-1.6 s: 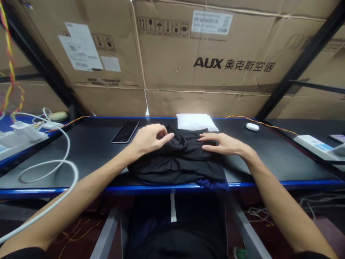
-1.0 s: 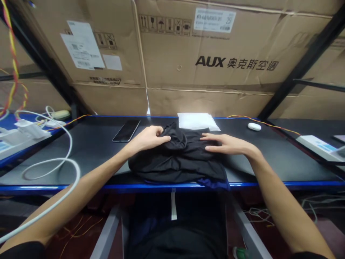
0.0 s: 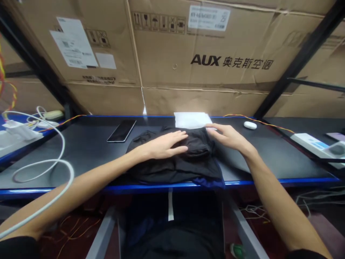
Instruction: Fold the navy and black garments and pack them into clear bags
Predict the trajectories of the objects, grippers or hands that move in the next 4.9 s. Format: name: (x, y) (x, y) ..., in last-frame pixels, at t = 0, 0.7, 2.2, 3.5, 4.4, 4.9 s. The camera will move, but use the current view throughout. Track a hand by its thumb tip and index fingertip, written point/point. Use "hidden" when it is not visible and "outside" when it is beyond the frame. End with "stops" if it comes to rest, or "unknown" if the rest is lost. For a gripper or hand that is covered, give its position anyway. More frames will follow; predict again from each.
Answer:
black garment: (196, 144) (191, 148) (192, 145) (178, 141) (174, 138) (175, 137)
clear plastic bag: (193, 120) (193, 120) (168, 129) (173, 128) stops
left hand: (187, 150)/(188, 137) (170, 148)/(171, 137) (167, 138)/(164, 144) (168, 140)/(168, 140) (166, 140)/(167, 139) (165, 138)/(166, 138)
right hand: (208, 133)/(202, 129) (195, 156)/(186, 141) (200, 151)/(187, 142) (183, 143)/(174, 137) (181, 137)/(175, 136) (185, 140)/(176, 135)

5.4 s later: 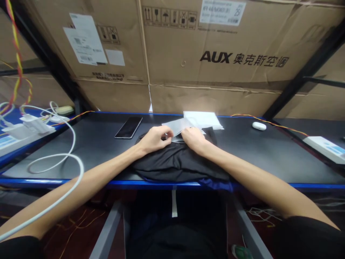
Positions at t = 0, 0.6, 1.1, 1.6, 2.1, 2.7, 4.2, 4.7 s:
clear plastic bag: (179, 127) (180, 126) (179, 128) (175, 126) (181, 127) (181, 127) (165, 117) (164, 118)
left hand: (170, 138)/(172, 139) (165, 131)/(170, 132) (159, 134)/(169, 130) (193, 139)/(191, 138) (172, 136)/(171, 138) (164, 136)/(163, 138) (167, 125)/(167, 117) (178, 149)/(182, 134)
right hand: (182, 137)/(180, 138) (196, 142)/(188, 140) (198, 140)/(194, 138) (198, 140)/(196, 141) (202, 135)/(200, 136) (203, 136)/(203, 140) (194, 144)/(190, 140) (192, 154)/(187, 136)

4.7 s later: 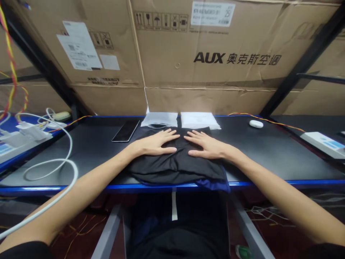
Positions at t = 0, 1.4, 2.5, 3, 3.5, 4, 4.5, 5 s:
black garment: (176, 158) (175, 155) (174, 158) (175, 160) (175, 152) (176, 146) (166, 147) (162, 147)
left hand: (175, 151)/(179, 136) (163, 131)/(169, 128) (166, 145)/(168, 144) (148, 173)/(149, 171) (148, 166)/(144, 168) (156, 141)/(153, 140) (140, 142)/(129, 145) (138, 144)/(129, 147)
right hand: (189, 155)/(184, 137) (205, 129)/(203, 130) (203, 148)/(201, 146) (211, 178)/(206, 174) (213, 160)/(210, 164) (204, 145)/(206, 145) (189, 145)/(193, 143) (177, 165)/(171, 150)

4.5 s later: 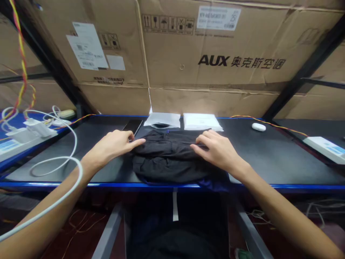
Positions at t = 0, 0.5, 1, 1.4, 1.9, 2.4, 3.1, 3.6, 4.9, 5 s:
black garment: (172, 147) (169, 147) (188, 146) (190, 146) (185, 147) (200, 142) (201, 146) (199, 147) stops
clear plastic bag with round logo: (202, 122) (202, 122) (202, 122) (202, 122) (202, 122) (202, 122) (202, 122) (202, 122) (181, 129) (175, 130)
left hand: (144, 141)/(133, 144) (142, 143)/(133, 146) (187, 141)/(183, 139) (191, 152)/(186, 150) (173, 147)/(159, 151) (196, 134)/(189, 130) (195, 156)/(196, 141) (169, 155)/(171, 141) (169, 143)/(176, 140) (168, 146)/(171, 144)
right hand: (193, 146)/(196, 144) (180, 166)/(174, 150) (206, 152)/(200, 145) (209, 151)/(202, 143) (208, 152)/(200, 144) (222, 150)/(215, 141) (222, 145)/(215, 136) (201, 165)/(190, 146) (207, 161)/(191, 145) (207, 160)/(192, 145)

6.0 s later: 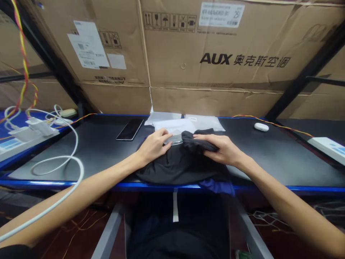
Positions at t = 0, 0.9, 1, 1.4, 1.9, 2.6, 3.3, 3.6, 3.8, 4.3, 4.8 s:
black garment: (197, 144) (181, 140) (179, 139) (179, 140) hidden hidden hidden hidden hidden hidden hidden
left hand: (170, 142)/(173, 136) (168, 142)/(168, 142) (168, 142)/(168, 142) (168, 142)/(167, 142) (167, 143)/(168, 143) (164, 143)/(167, 143) (158, 139)/(170, 137) (177, 144)/(180, 140) (192, 147)/(190, 145) (187, 143)/(183, 145) (161, 142)/(158, 144)
right hand: (204, 151)/(192, 140) (182, 144)/(175, 140) (182, 142)/(177, 139) (182, 153)/(176, 139) unknown

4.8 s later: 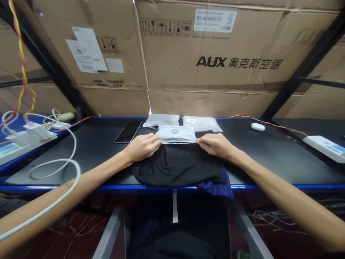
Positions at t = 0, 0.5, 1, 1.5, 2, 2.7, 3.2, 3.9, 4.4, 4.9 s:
clear plastic bag with round logo: (176, 134) (176, 133) (179, 132) (166, 114) (164, 116) stops
left hand: (159, 144)/(157, 146) (155, 142)/(152, 146) (172, 140)/(183, 132) (159, 118)/(170, 111) (167, 124)/(168, 113) (178, 158)/(183, 142) (178, 149)/(181, 138) (172, 133)/(175, 133) (167, 144)/(172, 147) (162, 162)/(160, 160)
right hand: (200, 143)/(198, 145) (201, 142)/(199, 145) (201, 141)/(197, 142) (199, 142)/(196, 144) (197, 146)/(194, 146) (191, 161)/(186, 142) (192, 152)/(188, 141) (210, 136)/(207, 135) (215, 149)/(205, 148) (212, 165)/(207, 160)

